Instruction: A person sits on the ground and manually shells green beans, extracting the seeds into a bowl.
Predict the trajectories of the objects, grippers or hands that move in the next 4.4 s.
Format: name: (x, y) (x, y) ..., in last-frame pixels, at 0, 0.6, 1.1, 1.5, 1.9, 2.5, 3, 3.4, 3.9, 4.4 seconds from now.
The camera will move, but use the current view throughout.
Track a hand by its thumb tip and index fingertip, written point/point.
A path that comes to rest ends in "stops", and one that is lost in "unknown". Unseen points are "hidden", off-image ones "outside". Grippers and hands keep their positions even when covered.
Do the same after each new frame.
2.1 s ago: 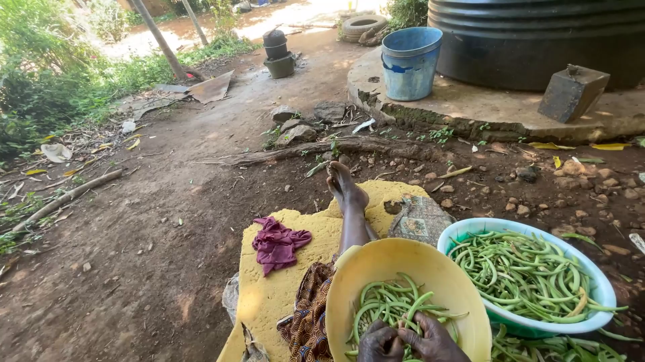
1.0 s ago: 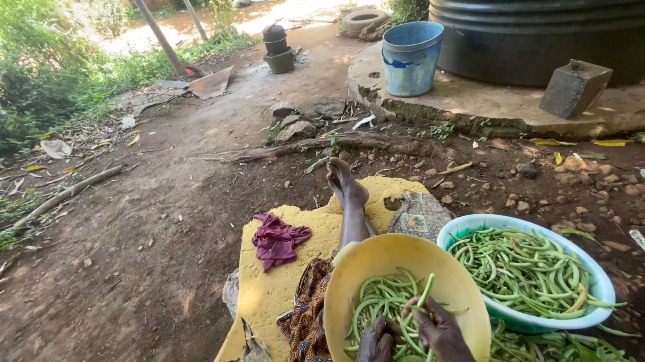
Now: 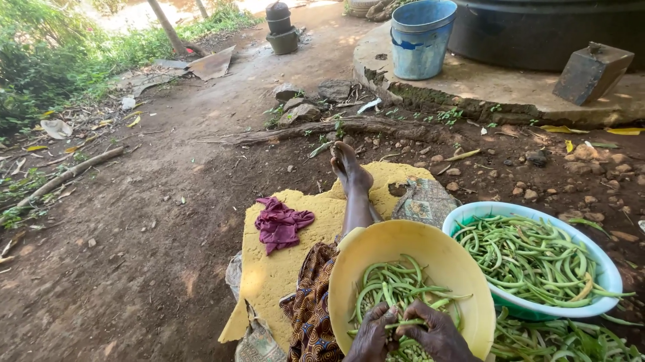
green bean pod: (405, 323) (409, 321) (409, 316) (408, 316) (405, 315) (410, 341) (423, 325) (459, 330) hidden hidden
left hand: (393, 308)/(397, 316) (406, 313)/(395, 319) (410, 322)/(404, 318) (406, 320)/(411, 319) (412, 321)/(403, 316) (392, 320)/(399, 311) (417, 328)/(406, 330) (386, 307)/(391, 315) (389, 302)/(398, 304) (418, 322)/(419, 317)
right hand: (403, 329)/(405, 328) (403, 325)/(399, 320) (412, 319)/(410, 320) (410, 323)/(408, 311) (408, 320)/(409, 320) (410, 339)/(411, 327) (414, 330)/(414, 318) (461, 333)/(452, 320) (499, 326)/(487, 302) (444, 316)/(429, 300)

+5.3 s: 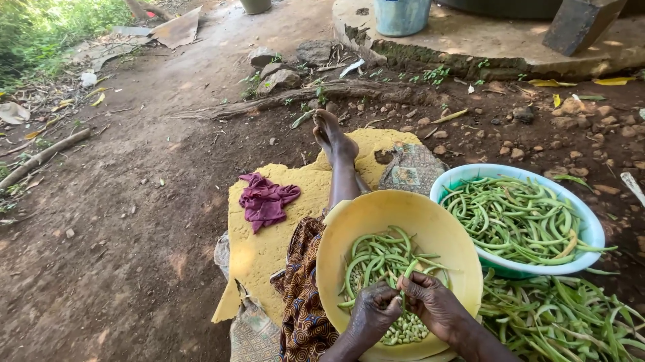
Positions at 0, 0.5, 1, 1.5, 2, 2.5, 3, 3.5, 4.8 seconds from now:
green bean pod: (407, 275) (407, 276) (406, 278) (402, 274) (408, 267) (391, 293) (397, 283) (396, 293) hidden
left hand: (397, 303)/(400, 310) (396, 295)/(397, 303) (393, 287)/(396, 298) (388, 296)/(394, 296) (377, 283)/(385, 281) (400, 297)/(384, 301) (393, 292)/(396, 285) (399, 291)/(395, 294) (372, 273)/(377, 285)
right hand: (404, 284)/(400, 282) (398, 295)/(393, 290) (403, 291)/(393, 281) (400, 287)/(391, 281) (408, 278)/(399, 272) (400, 294)/(397, 296) (409, 293)/(406, 284) (398, 296)/(400, 302) (458, 295)/(458, 281)

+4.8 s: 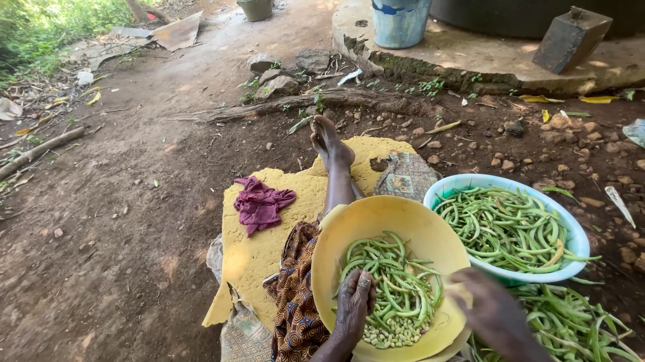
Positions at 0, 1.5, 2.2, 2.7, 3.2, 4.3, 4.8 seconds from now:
pale yellow-green bean pod: hidden (398, 281) (391, 277) (386, 285) (394, 282) (399, 282) (398, 292)
left hand: (366, 274)/(372, 286) (386, 302)/(385, 314) (384, 289)/(383, 291) (385, 292)/(383, 293) (383, 296)/(391, 290) (400, 298)/(394, 298) (386, 301)/(389, 306)
right hand: (450, 296)/(450, 282) (394, 288)/(396, 288) (396, 292)/(394, 292) (392, 296)/(393, 299) (394, 290)/(393, 283) (401, 292)/(400, 292) (407, 293)/(405, 288)

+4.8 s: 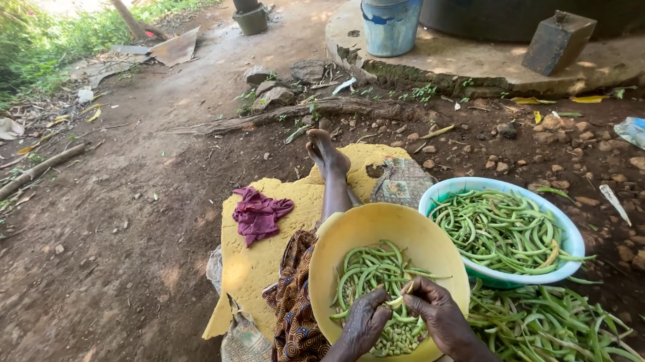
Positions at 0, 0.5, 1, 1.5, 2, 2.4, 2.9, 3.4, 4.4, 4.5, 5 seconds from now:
pale yellow-green bean pod: (397, 300) (427, 281) hidden hidden hidden hidden hidden hidden hidden hidden hidden
short green bean pod: hidden hidden hidden (412, 284) (447, 287) hidden hidden hidden hidden hidden hidden
thin green bean pod: hidden hidden hidden hidden hidden hidden hidden (407, 297) (397, 299) (397, 296) (390, 299)
left hand: (385, 310)/(388, 314) (375, 306)/(384, 312) (378, 290)/(381, 298) (389, 302)/(392, 305) (383, 300)/(385, 306) (379, 289)/(389, 298) (387, 292)/(390, 276) (393, 307)/(392, 301) (392, 310)/(389, 317) (389, 311)/(388, 317) (383, 301)/(387, 306)
right hand: (406, 300)/(404, 295) (449, 278)/(440, 279) (439, 309)/(430, 309) (415, 299)/(409, 286) (458, 297)/(441, 289) (429, 312)/(418, 308) (404, 303)/(398, 301) (403, 302)/(398, 300) (396, 299)/(393, 305) (396, 299)/(391, 300) (398, 301)/(393, 293)

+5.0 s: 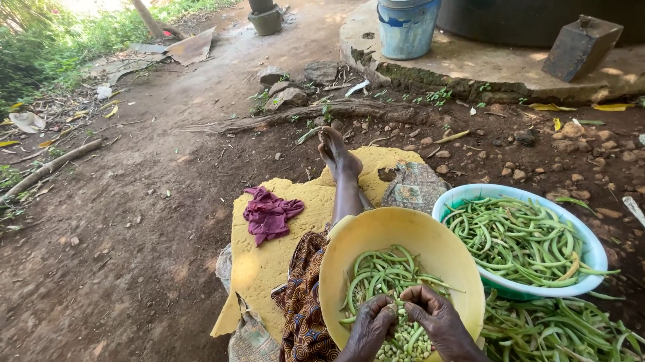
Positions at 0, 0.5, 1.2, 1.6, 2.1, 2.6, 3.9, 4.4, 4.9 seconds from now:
left hand: (392, 308)/(396, 314) (395, 319)/(403, 316) (391, 300)/(394, 310) (407, 315)/(397, 313) (402, 313)/(393, 311) (400, 312)/(400, 318) (384, 302)/(386, 309) (386, 305)/(387, 313) (388, 308)/(387, 311)
right hand: (407, 309)/(402, 301) (410, 309)/(404, 302) (404, 316)/(402, 317) (406, 313)/(402, 318) (403, 317)/(405, 322) (412, 312)/(405, 316) outside/(453, 333) unknown

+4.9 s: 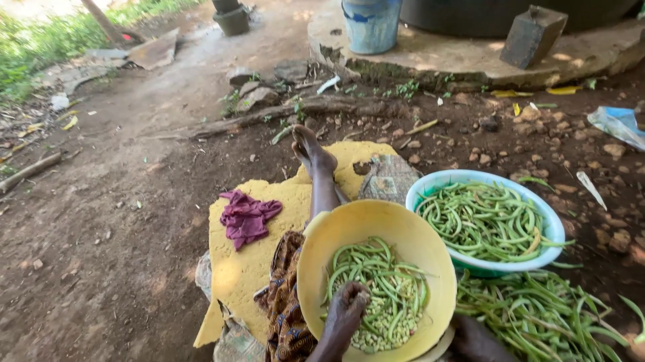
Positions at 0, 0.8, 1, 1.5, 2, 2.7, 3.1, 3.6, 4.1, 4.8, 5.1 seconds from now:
long curved green bean pod: hidden (365, 253) (367, 264) (380, 272) (385, 269) (393, 269) (390, 273) (379, 279) (374, 282) (380, 284) (357, 280)
left hand: (367, 297)/(367, 300) (355, 289)/(360, 282) (355, 285)/(355, 271) (385, 305)/(385, 296) (379, 297)/(383, 297) (380, 307)/(385, 308) (375, 307)/(375, 306) (381, 299)/(376, 308) (372, 302)/(379, 297) (367, 304)/(374, 295) (365, 287)/(372, 285)

